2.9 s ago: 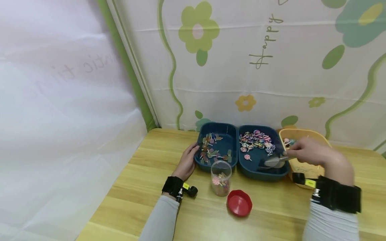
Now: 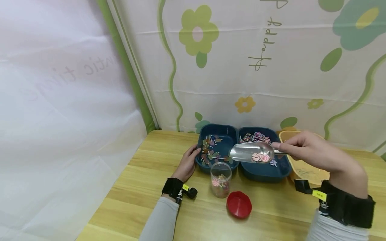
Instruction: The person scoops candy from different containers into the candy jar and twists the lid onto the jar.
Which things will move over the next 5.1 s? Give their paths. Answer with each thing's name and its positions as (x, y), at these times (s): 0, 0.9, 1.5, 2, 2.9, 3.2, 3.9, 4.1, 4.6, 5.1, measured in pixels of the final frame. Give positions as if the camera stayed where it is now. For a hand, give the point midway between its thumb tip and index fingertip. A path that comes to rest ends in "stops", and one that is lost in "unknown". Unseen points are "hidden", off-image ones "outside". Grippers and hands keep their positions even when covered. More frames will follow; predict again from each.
metal scoop: (255, 153) (252, 160) (286, 149) (264, 149) (257, 152) (257, 156) (259, 163) (260, 163) (261, 153) (248, 155)
right hand: (289, 154) (280, 160) (306, 156) (278, 154) (273, 158) (276, 159) (281, 165) (282, 165) (284, 159) (272, 158)

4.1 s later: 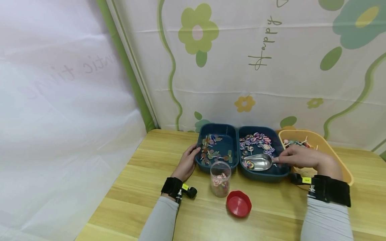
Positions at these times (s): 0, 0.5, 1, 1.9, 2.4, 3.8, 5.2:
metal scoop: (259, 162) (261, 153) (248, 154) (248, 168) (248, 169) (264, 148) hidden
right hand: (282, 164) (284, 158) (272, 157) (270, 165) (270, 166) (279, 153) unknown

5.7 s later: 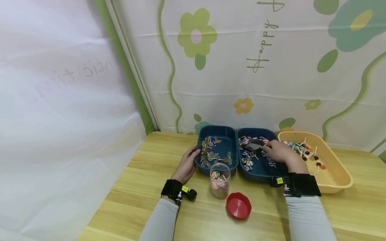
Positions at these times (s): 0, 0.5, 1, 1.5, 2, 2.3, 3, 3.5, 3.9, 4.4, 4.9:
metal scoop: (256, 144) (254, 150) (257, 159) (258, 159) (258, 157) (260, 150) (251, 158) (248, 165) (259, 157) (280, 162) (268, 159)
right hand: (266, 152) (266, 154) (275, 161) (278, 162) (277, 160) (281, 156) (274, 158) (268, 163) (282, 157) (300, 162) unknown

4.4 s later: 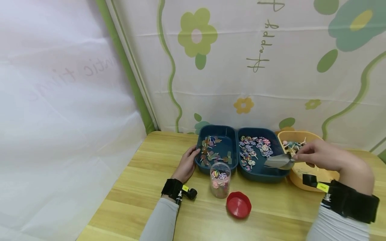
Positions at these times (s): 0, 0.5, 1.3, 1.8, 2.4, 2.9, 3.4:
metal scoop: (280, 162) (268, 158) (254, 153) (260, 143) (252, 151) (249, 166) (252, 166)

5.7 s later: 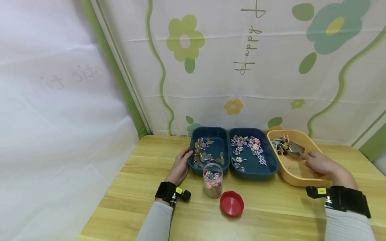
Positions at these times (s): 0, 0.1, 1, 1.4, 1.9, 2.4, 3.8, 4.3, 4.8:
metal scoop: (296, 149) (293, 149) (284, 141) (278, 138) (242, 164) (241, 170) hidden hidden (295, 144)
right hand: (303, 159) (301, 159) (296, 158) (300, 154) (266, 168) (260, 172) unknown

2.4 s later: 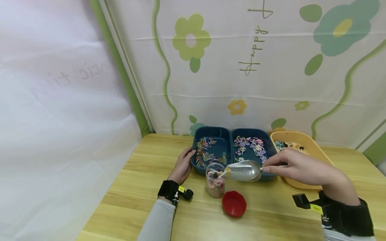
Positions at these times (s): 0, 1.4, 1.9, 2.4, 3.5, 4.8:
metal scoop: (245, 171) hidden hidden (298, 146) (278, 142) (244, 172)

